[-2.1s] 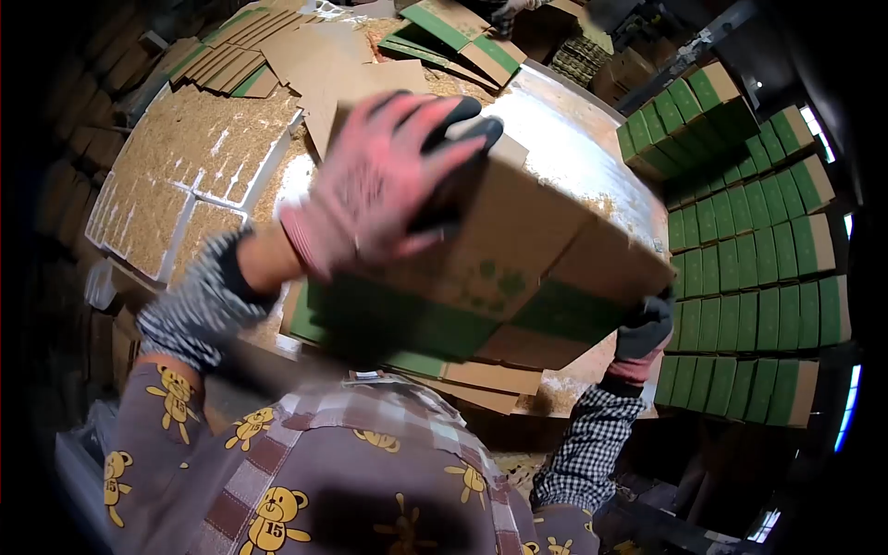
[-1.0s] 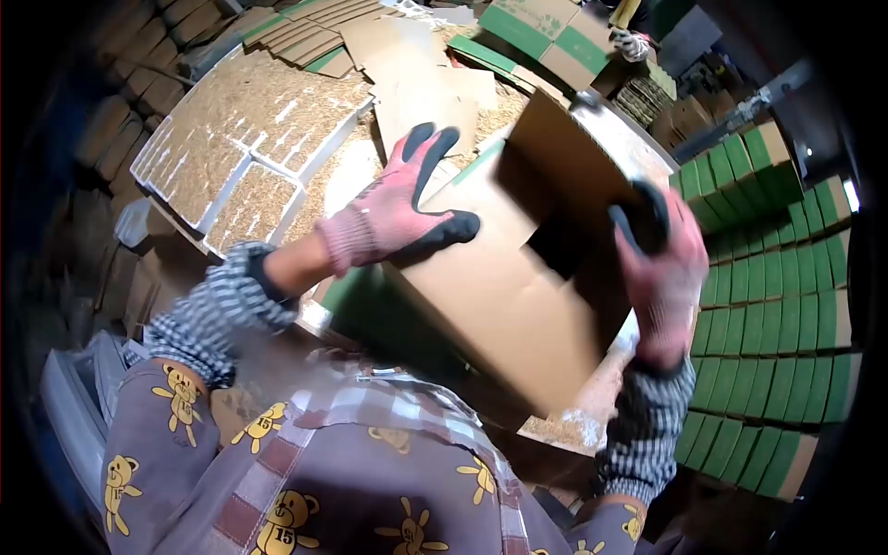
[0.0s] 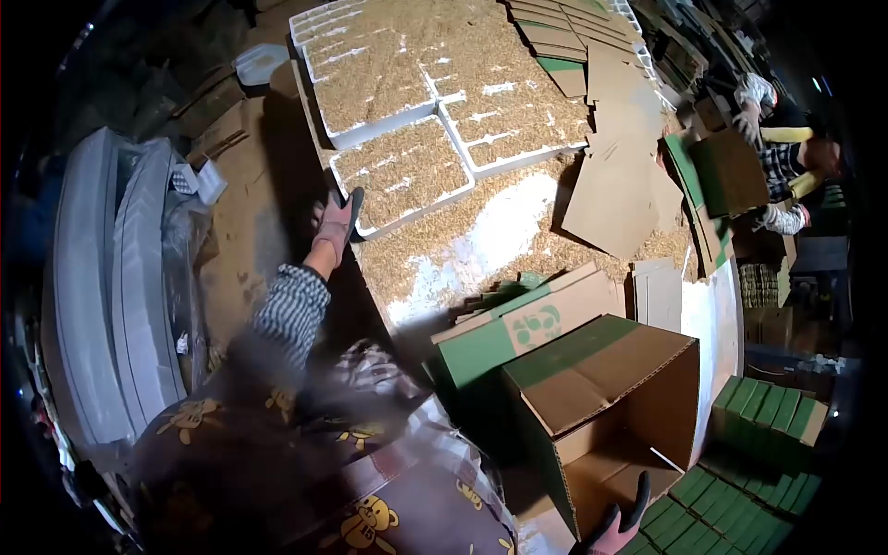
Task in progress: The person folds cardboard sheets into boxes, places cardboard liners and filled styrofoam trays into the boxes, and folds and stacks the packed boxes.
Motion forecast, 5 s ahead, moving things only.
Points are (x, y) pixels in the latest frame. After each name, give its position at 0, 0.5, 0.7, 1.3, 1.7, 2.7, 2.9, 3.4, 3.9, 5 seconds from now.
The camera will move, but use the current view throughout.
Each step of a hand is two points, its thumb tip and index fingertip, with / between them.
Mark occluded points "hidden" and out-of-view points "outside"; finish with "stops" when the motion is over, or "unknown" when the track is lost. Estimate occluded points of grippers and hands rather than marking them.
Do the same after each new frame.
green and brown cardboard box: (604, 416) (605, 416) (612, 439) (603, 418) (612, 411) (624, 448) (628, 444) (632, 430) (635, 505) outside
green and brown cardboard box: (513, 340) (513, 340) (513, 340) (513, 340) (513, 340) (513, 340) (513, 340) (513, 340) (513, 340) (534, 540)
filled white styrofoam tray: (402, 173) (407, 184) (599, 297) (614, 394) (614, 415) hidden hidden hidden hidden hidden
plain cardboard liner sheet: (610, 197) (610, 197) (610, 197) (610, 197) (623, 198) (651, 459) (646, 461) (608, 422) (628, 517) outside
left hand: (366, 190)/(335, 177) (317, 192)/(334, 176) (430, 261)/(487, 220) (591, 395)/(596, 357) (592, 206)/(567, 169) (615, 392)/(619, 393) (587, 438)/(617, 433) (607, 347)/(607, 313) (644, 487)/(651, 476) (580, 509)/(640, 515)
right hand: (647, 501)/(644, 480) (636, 499)/(669, 465) (631, 479)/(673, 449) (623, 509)/(674, 470) (642, 492)/(676, 462) (651, 491)/(669, 479) (650, 486)/(667, 473) (610, 437)/(645, 423) (616, 498)/(621, 492) outside

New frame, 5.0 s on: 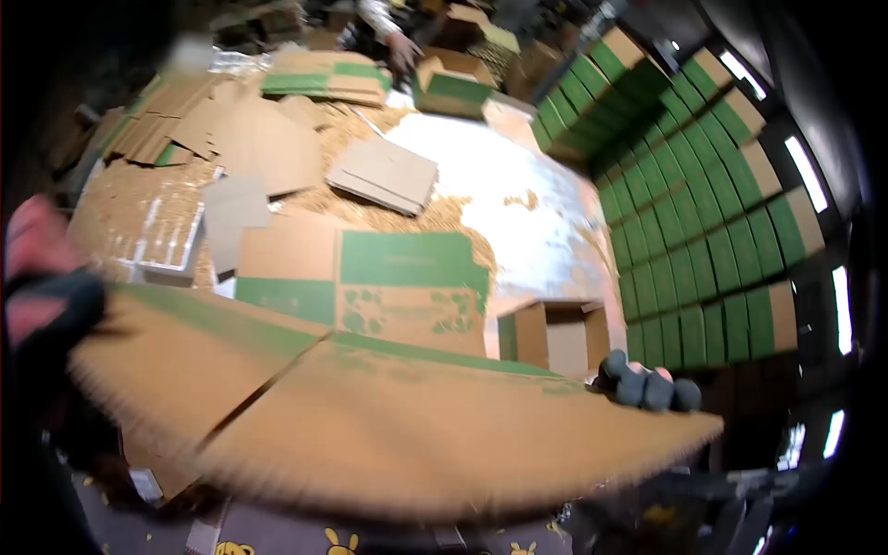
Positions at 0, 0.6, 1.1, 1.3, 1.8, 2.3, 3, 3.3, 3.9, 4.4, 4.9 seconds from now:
green and brown cardboard box: (375, 416) (359, 433) (396, 353) (376, 302) (340, 290) (313, 278) (341, 264) (345, 278) (355, 358) (322, 330) (356, 270)
filled white styrofoam tray: (169, 236) (169, 236) (169, 236) (169, 236) (169, 236) (169, 236) (161, 240) (131, 243) (345, 231) (377, 216) (394, 281)
plain cardboard liner sheet: (233, 215) (233, 215) (233, 215) (233, 215) (233, 215) (233, 215) (233, 215) (233, 215) hidden hidden (272, 212)
left hand: (194, 353)/(192, 302) (230, 415)/(228, 375) (246, 403)/(284, 344) (251, 269)/(264, 228) (278, 271)/(272, 219) (396, 374)/(431, 369) (137, 268)/(137, 268) (91, 306)/(96, 289) (245, 188)/(286, 189) (273, 164)/(282, 140) (247, 209)/(234, 184)
right hand: (651, 359)/(670, 331) (694, 423)/(699, 390) (551, 246)/(547, 234) (532, 233)/(531, 165) (409, 313)/(422, 210) (475, 292)/(478, 237) (463, 301)/(457, 254) (460, 296)/(447, 236) (442, 299)/(457, 245) (443, 317)/(456, 232) (461, 299)/(470, 257)

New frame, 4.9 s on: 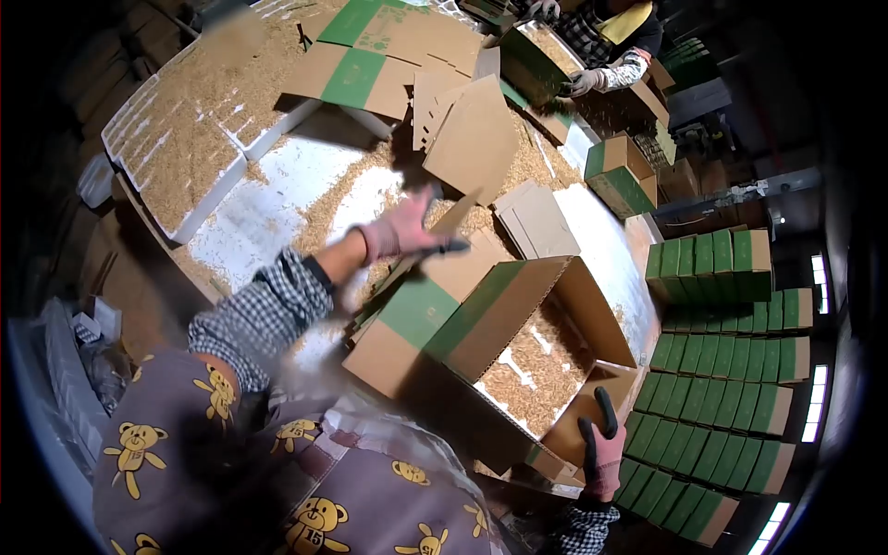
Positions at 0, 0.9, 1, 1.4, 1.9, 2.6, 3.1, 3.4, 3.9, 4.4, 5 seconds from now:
green and brown cardboard box: (527, 361) (552, 384) (526, 350) (565, 407) (582, 443) (592, 458) stops
green and brown cardboard box: (409, 319) (409, 319) (409, 319) (409, 319) (409, 319) (409, 319) (409, 319) (478, 357) (503, 383) (519, 361) (511, 324)
plain cardboard liner sheet: (451, 222) (536, 367) (530, 356) (583, 412) (583, 448) hidden hidden hidden hidden hidden hidden
left hand: (455, 228)/(445, 182) (554, 357)/(582, 351) (545, 306)/(564, 268) (524, 374)/(527, 373) (577, 450)/(577, 441) (551, 463)/(547, 452) (520, 451)/(550, 439) (438, 434)/(481, 409) (582, 413)/(586, 367) (493, 428)/(536, 366) (573, 457)/(599, 455)
right hand: (580, 424)/(599, 394) (606, 422)/(623, 404) (581, 403)/(593, 379) (605, 451)/(623, 419) (582, 483)/(580, 473) (635, 506)/(641, 498) (634, 408)/(641, 381) (566, 423)/(587, 407) (652, 448)/(676, 418) (602, 386)/(650, 357) (541, 449)/(577, 407)

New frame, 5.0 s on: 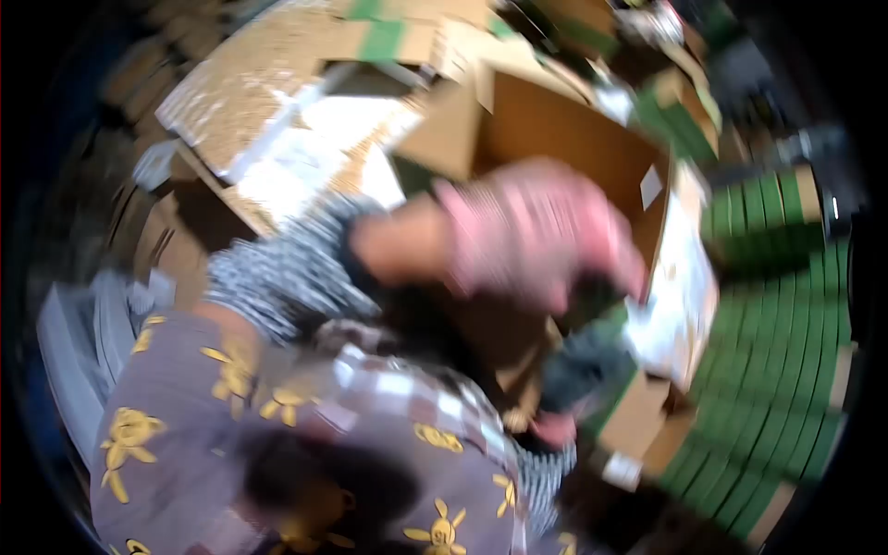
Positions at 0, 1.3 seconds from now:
green and brown cardboard box: (527, 208) (541, 247)
filled white styrofoam tray: (233, 125) (423, 72)
left hand: (588, 302)/(625, 300) (292, 112)/(297, 62)
right hand: (562, 338)/(611, 299) (607, 280)/(629, 231)

